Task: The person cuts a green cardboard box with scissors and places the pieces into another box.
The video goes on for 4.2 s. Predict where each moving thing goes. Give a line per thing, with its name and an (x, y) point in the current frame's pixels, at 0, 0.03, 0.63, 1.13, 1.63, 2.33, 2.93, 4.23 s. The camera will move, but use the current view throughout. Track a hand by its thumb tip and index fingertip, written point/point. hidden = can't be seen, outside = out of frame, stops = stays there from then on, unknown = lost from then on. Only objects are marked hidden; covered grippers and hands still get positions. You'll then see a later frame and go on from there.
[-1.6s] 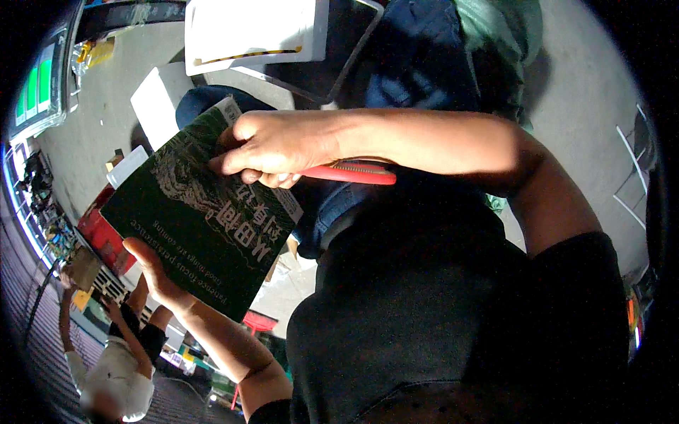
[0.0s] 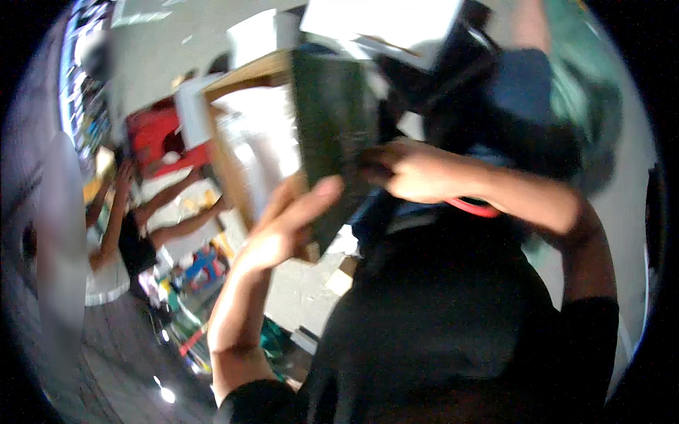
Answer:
green cardboard box: (292, 148) (294, 144) (330, 136) (290, 158) (279, 152) (280, 150) (277, 149) (287, 155)
red-handled scissors: (467, 206) (469, 202) (479, 181) (473, 135) (456, 160) (451, 156) (446, 134) (443, 135)
left hand: (323, 180)/(323, 172) (329, 180)/(331, 169) (359, 185)/(370, 165) (272, 183)/(313, 164) (232, 196)/(284, 164) (246, 201)/(291, 169) (246, 200)/(295, 170) (287, 218)/(292, 181)
right hand: (371, 185)/(365, 176) (370, 181)/(368, 177) (398, 174)/(385, 167) (391, 176)/(399, 171) (375, 180)/(370, 172) (377, 183)/(369, 177) (379, 183)/(380, 177) (362, 100)/(360, 58)

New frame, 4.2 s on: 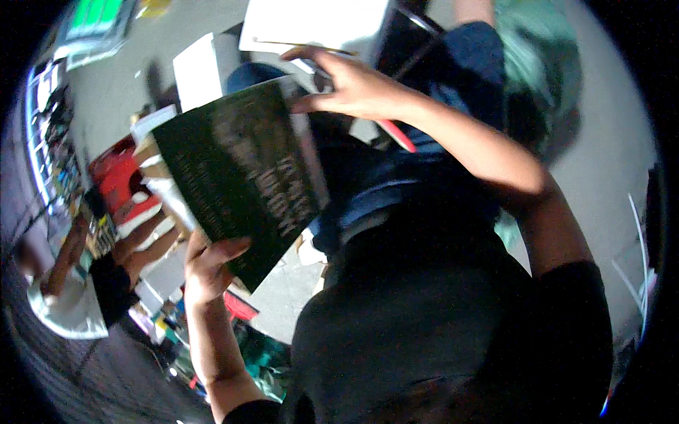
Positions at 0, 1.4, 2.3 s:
green cardboard box: (236, 178) (222, 198) (256, 187)
red-handled scissors: (388, 128) hidden (444, 77)
left hand: (240, 243)/(239, 206) (230, 204)/(230, 202) (399, 249)/(399, 248)
right hand: (297, 109)/(290, 65) (362, 64)/(364, 64) (383, 56)/(387, 57)

